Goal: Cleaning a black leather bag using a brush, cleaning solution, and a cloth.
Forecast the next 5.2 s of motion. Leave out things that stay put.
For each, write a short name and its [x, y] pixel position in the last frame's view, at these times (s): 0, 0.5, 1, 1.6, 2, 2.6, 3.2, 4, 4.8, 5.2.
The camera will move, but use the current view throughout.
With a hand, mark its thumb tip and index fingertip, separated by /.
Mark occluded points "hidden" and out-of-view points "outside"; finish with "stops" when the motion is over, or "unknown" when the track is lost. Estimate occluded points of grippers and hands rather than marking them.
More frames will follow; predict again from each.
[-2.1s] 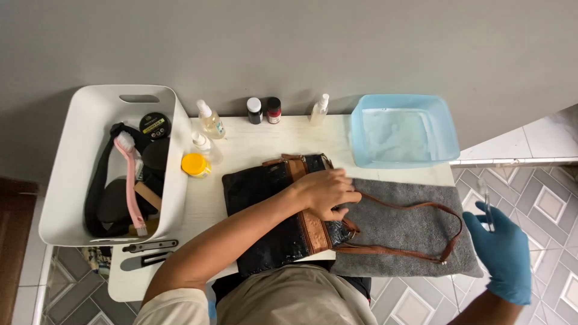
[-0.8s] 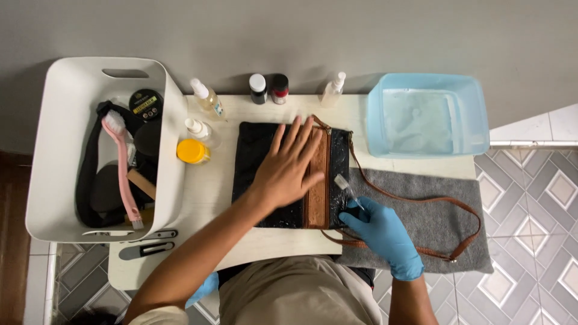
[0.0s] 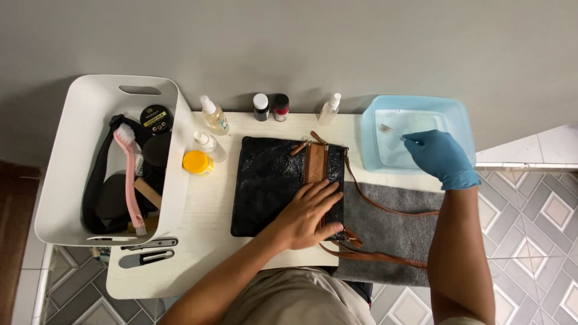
black leather bag with brown stripe and strap: [290, 190] [290, 190] [286, 180] [286, 179] [281, 184] [280, 186] [278, 187] [277, 182] stops
small clear toothbrush: [405, 138] [404, 138] [403, 143] [409, 130] [406, 138] [410, 142] [414, 158] [347, 212] [353, 194] [332, 226]
left hand: [341, 225]/[342, 193] [325, 186]/[319, 149] [319, 185]/[327, 150] [327, 243]/[334, 224] [303, 249]/[306, 239] [301, 248]/[302, 231] [300, 235]/[301, 224] [317, 224]/[305, 193] [314, 239]/[304, 193] [315, 241]/[306, 193]
right hand: [409, 141]/[404, 139] [406, 142]/[404, 136] [409, 146]/[405, 140] [412, 137]/[409, 128] [412, 144]/[409, 138] [408, 145]/[404, 138] [429, 162]/[414, 157] [352, 217]/[342, 208] [359, 208]/[347, 201] [342, 232]/[331, 229]

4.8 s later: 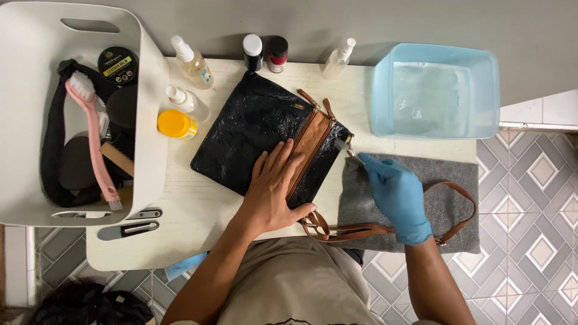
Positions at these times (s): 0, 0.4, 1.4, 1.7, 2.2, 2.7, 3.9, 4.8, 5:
small clear toothbrush: [359, 160] [332, 193] [357, 162] [358, 166] [356, 166] [334, 190] [357, 165] [350, 175] [353, 168]
left hand: [313, 209]/[304, 158] [315, 211]/[305, 158] [318, 211]/[304, 158] [319, 210]/[305, 159] [289, 168]/[302, 149] [296, 149]/[302, 125] [298, 140]/[300, 125] stops
right hand: [363, 175]/[351, 167] [344, 200]/[332, 197] [372, 174]/[359, 160] [367, 184]/[358, 174] [364, 180]/[359, 179] [344, 200]/[330, 187] [368, 181]/[355, 166] [334, 208]/[321, 201] [360, 180]/[354, 174]

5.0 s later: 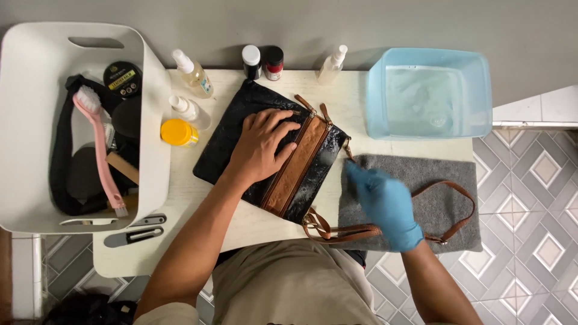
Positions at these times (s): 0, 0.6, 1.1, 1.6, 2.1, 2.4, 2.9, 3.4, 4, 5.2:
small clear toothbrush: [350, 169] [351, 163] [339, 184] [328, 201] [338, 187] [332, 191] [349, 166] [351, 162] [350, 160] [343, 185]
right hand: [357, 181]/[351, 175] [363, 177]/[350, 164] [344, 192]/[333, 183] [346, 210]/[327, 201] [347, 199]/[336, 188] [341, 198]/[325, 191] [347, 183]/[347, 178] [355, 175]/[352, 172] [360, 175]/[348, 161] [351, 197]/[340, 188]

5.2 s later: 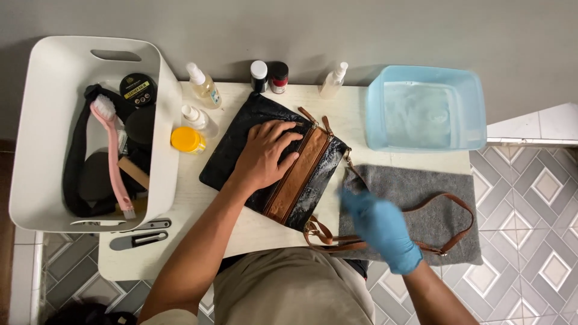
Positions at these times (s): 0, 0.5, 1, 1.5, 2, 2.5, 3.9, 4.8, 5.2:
small clear toothbrush: [343, 194] [354, 171] [347, 183] [339, 195] [328, 211] [341, 195] [336, 191] [329, 206] [353, 170]
right hand: [351, 206]/[341, 198] [358, 186]/[359, 184] [352, 199]/[343, 194] [344, 199]/[331, 191] [340, 219]/[323, 211] [346, 203]/[333, 196] [339, 202]/[327, 195] [339, 215]/[321, 209] [362, 185]/[352, 177]

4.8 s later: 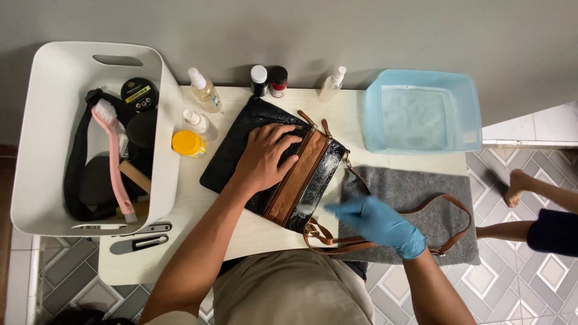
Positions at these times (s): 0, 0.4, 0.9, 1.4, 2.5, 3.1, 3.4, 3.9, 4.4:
small clear toothbrush: [329, 209] [352, 172] [355, 171] [351, 181] [348, 177] [352, 171] [347, 180] [359, 172] [346, 182]
right hand: [339, 217]/[321, 211] [361, 187]/[351, 180] [362, 185]/[351, 176] [358, 194]/[347, 189] [355, 191]/[345, 186] [355, 182]/[347, 177] [353, 198]/[343, 193] [367, 188]/[356, 178] [349, 196]/[342, 192]

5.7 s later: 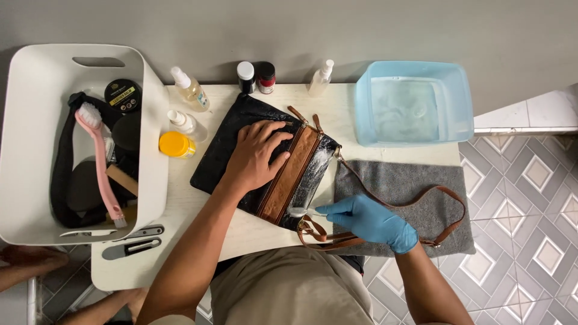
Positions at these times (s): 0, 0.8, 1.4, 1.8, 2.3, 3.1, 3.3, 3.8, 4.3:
small clear toothbrush: [320, 212] [322, 197] [341, 166] [339, 170] [341, 169] [344, 182] [346, 170] [343, 182] [297, 155]
left hand: [288, 153]/[288, 140] [288, 153]/[288, 140] [288, 152]/[288, 139] [288, 152]/[288, 139] [288, 153]/[289, 139] [288, 152]/[288, 139] [287, 151]/[289, 139] [287, 152]/[288, 140] [281, 152]/[283, 151]
right hand: [325, 218]/[311, 211] [326, 204]/[314, 199] [345, 176]/[340, 172] [340, 182]/[332, 178] [342, 176]/[339, 169] [344, 192]/[342, 190] [353, 179]/[352, 176] [351, 195]/[348, 189] [308, 174]/[307, 151]

